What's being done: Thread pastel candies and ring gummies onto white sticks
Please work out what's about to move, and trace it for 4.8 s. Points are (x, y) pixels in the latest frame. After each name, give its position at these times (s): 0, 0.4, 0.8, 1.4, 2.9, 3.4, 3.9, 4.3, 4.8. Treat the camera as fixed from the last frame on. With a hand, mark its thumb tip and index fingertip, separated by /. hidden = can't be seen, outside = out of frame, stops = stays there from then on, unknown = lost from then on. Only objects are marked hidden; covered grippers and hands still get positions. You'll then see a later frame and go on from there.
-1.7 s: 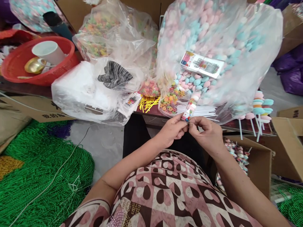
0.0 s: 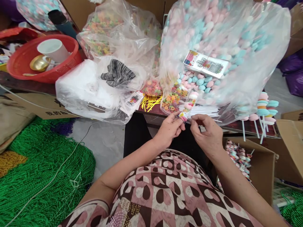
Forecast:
pastel candy skewer in printed clear wrapper: (187, 108) (187, 108) (187, 109) (185, 106) (178, 105) (179, 104) (177, 102) (184, 101) (178, 100)
left hand: (187, 117)/(185, 113) (186, 121)/(183, 109) (186, 122)/(183, 109) (181, 114)/(179, 113) (178, 109)/(177, 114) (174, 114)/(174, 116) (174, 115)/(175, 117) (181, 121)/(181, 121) (193, 108)/(187, 104)
right hand: (192, 122)/(189, 120) (186, 119)/(187, 116) (188, 118)/(187, 119) (183, 129)/(181, 132) (179, 123)/(176, 122) (177, 121)/(176, 125) (178, 126)/(177, 131) (183, 123)/(182, 134) (182, 124)/(177, 129)

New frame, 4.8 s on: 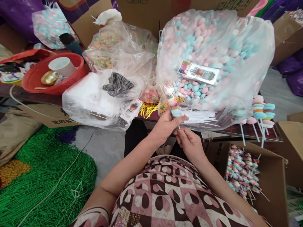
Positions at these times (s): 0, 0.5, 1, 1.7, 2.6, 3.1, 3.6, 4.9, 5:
pastel candy skewer in printed clear wrapper: (174, 107) (172, 108) (169, 121) (171, 124) (165, 123) stops
left hand: (186, 115)/(182, 111) (169, 101)/(169, 94) (169, 103)/(167, 97) (174, 108)/(173, 99) (163, 104)/(165, 105) (164, 106)/(164, 108) (164, 104)/(161, 99) (159, 103)/(164, 111) (159, 103)/(163, 112)
right hand: (178, 130)/(174, 134) (178, 133)/(176, 139) (175, 132)/(174, 133) (173, 134)/(171, 133) (173, 133)/(171, 130) (175, 131)/(173, 133) (174, 133)/(173, 128) (173, 134)/(169, 128) (174, 135)/(169, 132)

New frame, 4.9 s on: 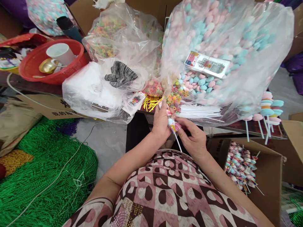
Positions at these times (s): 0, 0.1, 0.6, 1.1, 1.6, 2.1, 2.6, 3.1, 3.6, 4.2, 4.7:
pastel candy skewer in printed clear wrapper: (169, 117) (169, 117) (172, 112) (178, 100) (175, 98) (173, 100) (175, 100) (167, 110) (174, 118) (173, 119) (167, 119)
left hand: (165, 95)/(168, 104) (165, 95)/(168, 105) (172, 90)/(166, 83) (184, 114)/(185, 120) (180, 110)/(182, 109) (190, 111)/(184, 120) (187, 113)/(188, 111) (168, 93)/(166, 90) (177, 102)/(172, 95) (175, 102)/(173, 104) (168, 99)/(164, 104)
right hand: (177, 127)/(174, 122) (178, 128)/(173, 125) (173, 135)/(169, 137) (182, 128)/(177, 129) (181, 125)/(176, 128) (179, 127)/(176, 133) (181, 127)/(176, 132) (188, 124)/(182, 124) (175, 130)/(174, 118) (173, 128)/(175, 123) (180, 132)/(177, 127)

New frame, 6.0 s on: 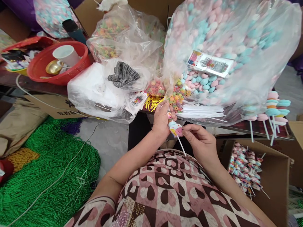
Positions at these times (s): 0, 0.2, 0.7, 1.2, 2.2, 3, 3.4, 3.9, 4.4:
pastel candy skewer in printed clear wrapper: (170, 120) (169, 119) (169, 120) (176, 107) (175, 101) (196, 117) stops
left hand: (171, 99)/(167, 103) (170, 97)/(166, 102) (169, 98)/(166, 102) (176, 100)/(179, 102) (190, 110)/(184, 113) (195, 131)/(199, 134) (191, 133)/(188, 133) (193, 128)/(187, 133) (190, 129)/(185, 135)
right hand: (184, 131)/(182, 129) (180, 132)/(176, 129) (183, 132)/(179, 131) (178, 134)/(175, 137) (181, 128)/(176, 132) (208, 106)/(197, 100) (198, 106)/(198, 100) (201, 103)/(207, 91) (199, 103)/(203, 98)

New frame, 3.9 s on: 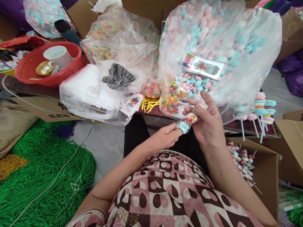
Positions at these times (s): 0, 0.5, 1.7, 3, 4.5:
pastel candy skewer in printed clear wrapper: (191, 119) (191, 120) (188, 118) (180, 109) (165, 120)
left hand: (188, 129)/(183, 134) (185, 130)/(181, 136) (186, 131)/(183, 137) (184, 130)/(179, 142) (167, 105)/(169, 111)
right hand: (195, 105)/(201, 93) (194, 104)/(197, 100) (192, 107)/(191, 98) (176, 121)/(173, 119) (174, 131)/(171, 130)

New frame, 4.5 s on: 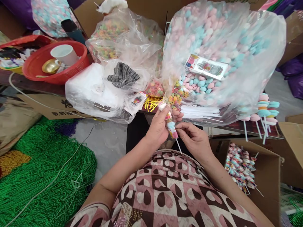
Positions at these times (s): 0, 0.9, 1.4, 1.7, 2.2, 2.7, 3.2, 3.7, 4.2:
pastel candy skewer in printed clear wrapper: (169, 119) (169, 123) (169, 123) (165, 120) (166, 121) (164, 119) (169, 110) (172, 105) (171, 106)
left hand: (171, 103)/(173, 109) (171, 107)/(171, 113) (170, 110)/(170, 111) (164, 107)/(166, 111) (164, 107)/(167, 113) (161, 103)/(163, 110) (172, 105)/(174, 107) (181, 122)/(183, 125) (177, 112)/(181, 113)
right hand: (177, 129)/(175, 128) (176, 129)/(174, 125) (175, 126)/(171, 125) (179, 129)/(175, 125) (175, 131)/(173, 132) (177, 130)/(175, 128) (173, 132)/(171, 136) (180, 128)/(175, 132) (179, 128)/(174, 130)

